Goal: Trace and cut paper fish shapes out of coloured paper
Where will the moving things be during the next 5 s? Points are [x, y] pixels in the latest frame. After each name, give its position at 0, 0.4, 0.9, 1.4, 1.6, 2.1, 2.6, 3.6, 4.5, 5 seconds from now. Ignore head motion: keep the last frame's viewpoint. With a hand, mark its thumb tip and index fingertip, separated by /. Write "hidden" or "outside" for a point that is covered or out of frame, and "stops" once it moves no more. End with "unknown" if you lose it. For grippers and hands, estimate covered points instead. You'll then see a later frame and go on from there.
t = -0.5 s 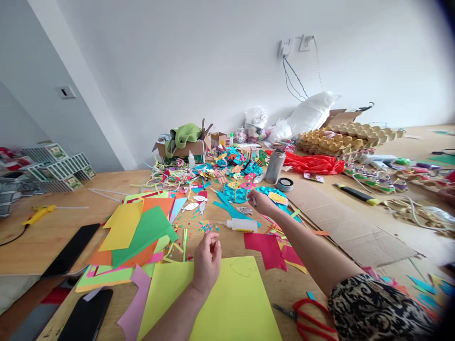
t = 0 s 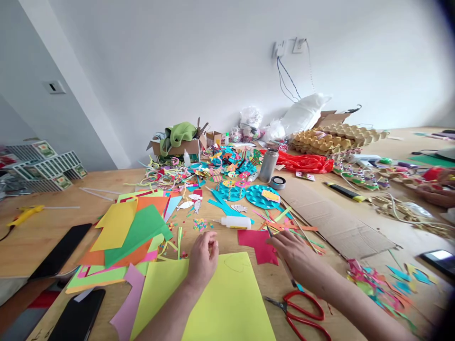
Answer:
red-handled scissors: [296, 311] [296, 311] [296, 311] [302, 333] [306, 339] [305, 328] [293, 295] [285, 274] [281, 279] [276, 281]
clear ballpoint pen: [271, 234] [273, 249] [275, 275] stops
large yellow paper sheet: [212, 299] [212, 299] [212, 299] [212, 299] outside outside outside outside outside outside
left hand: [214, 241]/[216, 236] [217, 247]/[221, 238] [216, 257]/[223, 245] [215, 263]/[218, 258] [215, 264]/[218, 257] [215, 265]/[218, 258] [220, 258]/[221, 258] stops
right hand: [280, 250]/[269, 251] [283, 266]/[267, 257] [297, 302]/[300, 309] [327, 333]/[306, 326] [317, 337]/outside [311, 334]/[299, 328] [288, 304]/[292, 298] [279, 285]/[299, 278] [279, 292]/[293, 287] [273, 297]/[292, 283]

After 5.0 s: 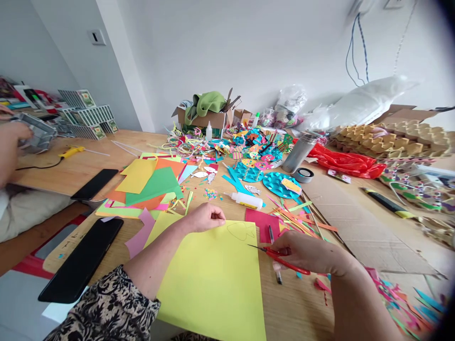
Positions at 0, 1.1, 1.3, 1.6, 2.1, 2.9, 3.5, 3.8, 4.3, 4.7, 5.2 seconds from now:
red-handled scissors: [278, 255] [273, 253] [270, 253] [272, 251] [272, 253] [267, 251] [266, 251] [267, 252] [267, 252] [268, 252] [264, 253]
right hand: [270, 268]/[293, 264] [268, 264]/[290, 260] [265, 264]/[286, 257] [268, 261]/[289, 256] [266, 263]/[286, 259] [262, 256]/[278, 261] [262, 254]/[279, 261] [261, 254]/[281, 263] [260, 257]/[281, 260] [261, 257]/[284, 261] [257, 256]/[280, 261]

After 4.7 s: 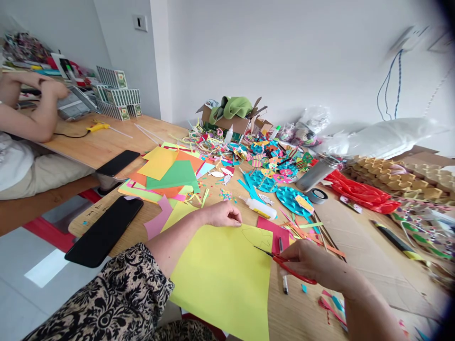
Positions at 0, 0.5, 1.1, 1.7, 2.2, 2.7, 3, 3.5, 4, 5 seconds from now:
red-handled scissors: [283, 261] [279, 261] [278, 262] [281, 265] [276, 262] [276, 261] [274, 260] [272, 259] [269, 259] [264, 258]
right hand: [276, 265]/[298, 273] [272, 262]/[295, 272] [269, 265]/[288, 275] [274, 267]/[278, 270] [267, 265]/[278, 271] [271, 265]/[280, 275] [265, 264]/[279, 274] [264, 262]/[274, 271] [261, 263]/[274, 272] [257, 260]/[270, 270]

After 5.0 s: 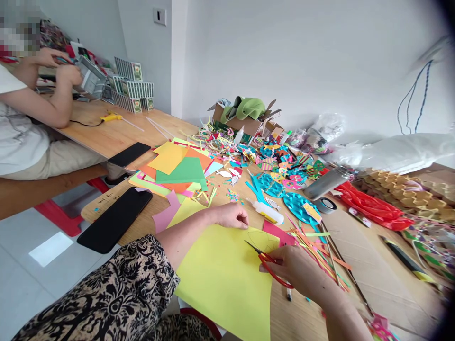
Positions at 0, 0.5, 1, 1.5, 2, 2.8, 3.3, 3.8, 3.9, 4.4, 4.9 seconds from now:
red-handled scissors: [269, 262] [269, 262] [267, 262] [284, 299] [246, 270] [241, 260] [240, 256] stops
large yellow paper sheet: [228, 278] [228, 279] [228, 278] [226, 276] [218, 268] stops
left hand: [246, 230]/[246, 231] [246, 230]/[246, 231] [246, 231]/[246, 232] [246, 227]/[245, 228] [244, 226]/[244, 226] [244, 227]/[244, 225] [247, 227]/[247, 222] stops
right hand: [262, 263]/[275, 275] [261, 263]/[272, 275] [262, 263]/[269, 274] [275, 287]/[281, 305] [246, 265]/[252, 281] [241, 252]/[247, 268] [237, 246]/[240, 267] [236, 243]/[236, 269] [235, 243]/[236, 270] [232, 239]/[235, 265] [232, 235]/[235, 260]

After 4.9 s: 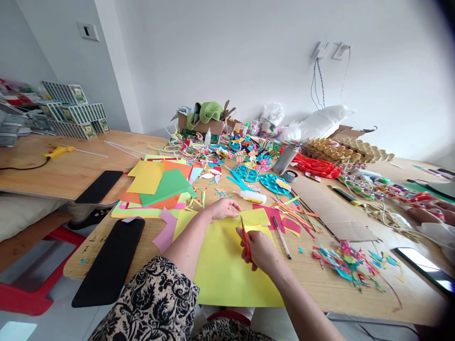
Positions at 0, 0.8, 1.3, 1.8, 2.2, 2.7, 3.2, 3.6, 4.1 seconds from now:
red-handled scissors: [246, 242] [247, 238] [252, 239] [256, 275] [263, 266] stops
large yellow paper sheet: [229, 261] [229, 262] [230, 261] [233, 262] [234, 253] [236, 247] [238, 244] stops
small yellow paper piece with fish outline: [255, 218] [255, 218] [251, 216] [255, 215] [257, 214] [256, 214] [260, 213] [304, 181] [319, 205]
left hand: [241, 217]/[241, 212] [242, 217]/[241, 211] [243, 217]/[242, 212] [245, 219]/[242, 215] [246, 219]/[242, 215] [247, 217]/[243, 215] [247, 214]/[242, 214] [247, 208]/[241, 213] [248, 209]/[242, 214]
right hand: [233, 228]/[242, 248] [234, 226]/[241, 243] [240, 228]/[246, 246] [261, 277]/[258, 273] [258, 216]/[264, 219] [254, 215]/[260, 219] [255, 217]/[260, 219] [292, 192]/[293, 198] [307, 211]/[310, 214]

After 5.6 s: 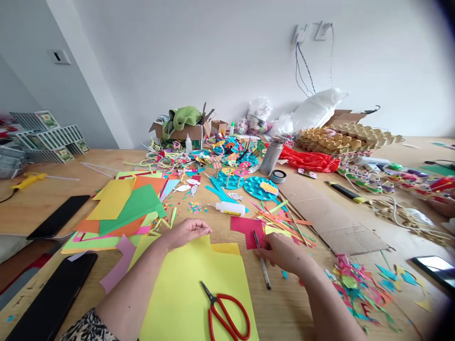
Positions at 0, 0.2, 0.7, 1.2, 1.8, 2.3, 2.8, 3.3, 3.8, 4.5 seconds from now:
clear ballpoint pen: [262, 260] [267, 254] [260, 211] [260, 212] [279, 202] [233, 228] [221, 241] [220, 245] [226, 241] [250, 222]
large yellow paper sheet: [199, 290] [199, 293] [199, 292] [198, 292] [196, 298] [192, 299] [193, 299] [196, 298] [190, 303] [200, 298]
crimson paper piece: [247, 230] [247, 230] [247, 230] [249, 231] [249, 211] [225, 252] [217, 263] [215, 259] [217, 267] [220, 251]
left hand: [212, 230]/[212, 234] [211, 234]/[211, 235] [205, 248]/[209, 236] [202, 252]/[208, 238] [201, 252]/[208, 238] [196, 258]/[205, 245] [197, 258]/[204, 247] [200, 252]/[205, 241] [193, 260]/[202, 250] [202, 243]/[209, 233]
right hand: [259, 251]/[270, 257] [265, 247]/[269, 252] [265, 215]/[265, 220] [263, 220]/[261, 222] [268, 206]/[272, 212] [237, 232]/[236, 235] [228, 243]/[225, 246] [226, 251]/[223, 252] [229, 245]/[228, 248] [243, 223]/[248, 233]

